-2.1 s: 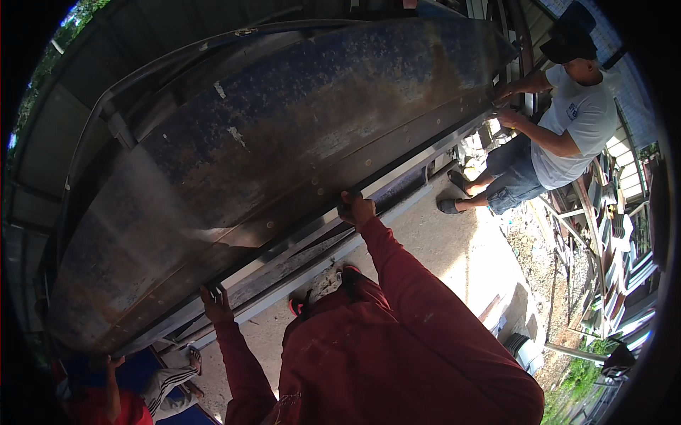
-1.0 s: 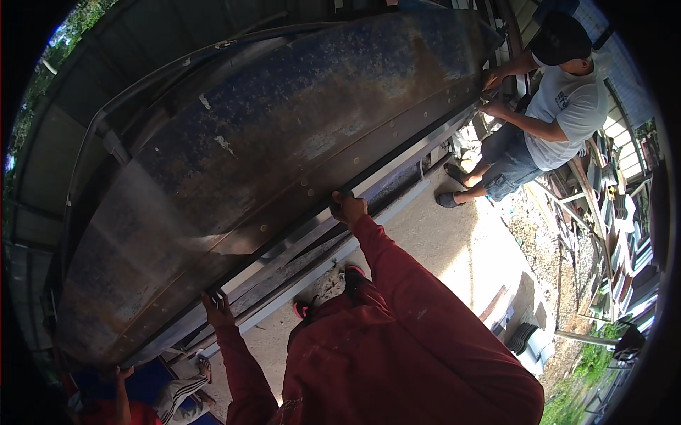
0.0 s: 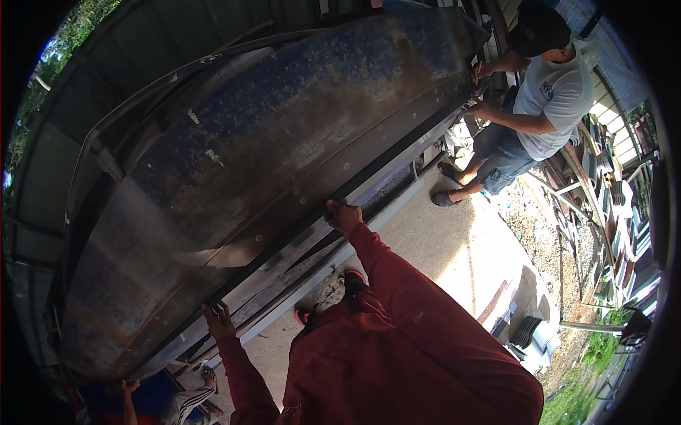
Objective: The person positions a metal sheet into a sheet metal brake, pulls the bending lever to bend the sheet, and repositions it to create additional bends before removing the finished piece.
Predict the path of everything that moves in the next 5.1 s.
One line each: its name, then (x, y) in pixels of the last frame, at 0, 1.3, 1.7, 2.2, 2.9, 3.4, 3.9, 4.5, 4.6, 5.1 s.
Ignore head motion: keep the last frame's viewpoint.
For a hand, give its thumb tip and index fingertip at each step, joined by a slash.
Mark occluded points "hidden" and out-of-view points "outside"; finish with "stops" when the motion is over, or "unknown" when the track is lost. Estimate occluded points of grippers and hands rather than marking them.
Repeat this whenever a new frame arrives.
long dark metal sheet strip: (269, 255) (271, 254) (266, 258) (272, 255) (269, 260) (249, 274) (246, 277) (244, 282) (246, 279) (244, 277)
left hand: (202, 307)/(206, 304) (205, 307)/(208, 304) (204, 307)/(211, 307) (219, 306)/(209, 300) (208, 304)/(215, 303) (211, 299)/(215, 301) stops
right hand: (327, 201)/(331, 207) (326, 201)/(330, 208) (335, 200)/(335, 201) (341, 195)/(340, 201) (293, 301)/(298, 297) (269, 297)/(272, 293) (268, 282)/(268, 281) (259, 280)/(258, 285) (264, 276)/(263, 278) (267, 275)/(266, 277)

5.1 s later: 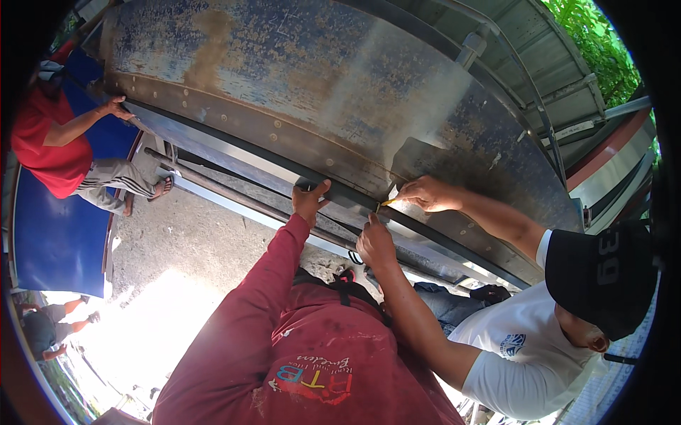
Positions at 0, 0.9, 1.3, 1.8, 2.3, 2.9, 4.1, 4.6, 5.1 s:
right hand: (377, 226)/(379, 228) (434, 294)/(432, 290) (403, 265)/(398, 267) (415, 229)/(408, 232) (412, 225)/(406, 229) (410, 224)/(406, 229) (409, 224)/(405, 234) (409, 222)/(405, 233) (412, 227)/(407, 234)

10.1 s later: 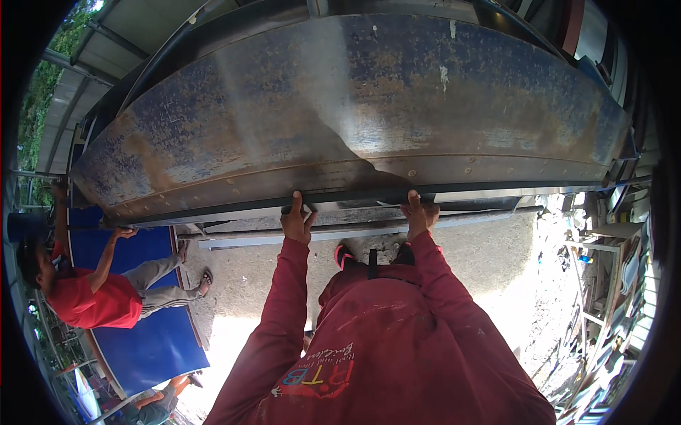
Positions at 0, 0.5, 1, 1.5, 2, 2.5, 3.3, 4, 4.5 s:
left hand: (297, 193)/(300, 198) (295, 198)/(298, 198) (292, 197)/(296, 200) (294, 195)/(296, 198) (286, 196)/(290, 199) (293, 197)/(295, 200) (294, 197)/(297, 202) (292, 198)/(297, 203) (298, 206)/(282, 206)

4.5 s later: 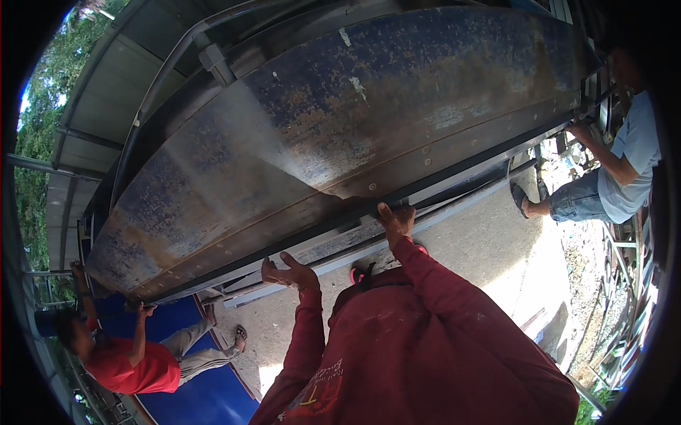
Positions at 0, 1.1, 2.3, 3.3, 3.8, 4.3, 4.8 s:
left hand: (283, 251)/(270, 254) (297, 216)/(284, 206) stops
right hand: (381, 202)/(397, 206) (385, 208)/(401, 208) (370, 204)/(380, 181) (360, 181)/(372, 159) (379, 185)/(388, 165) stops

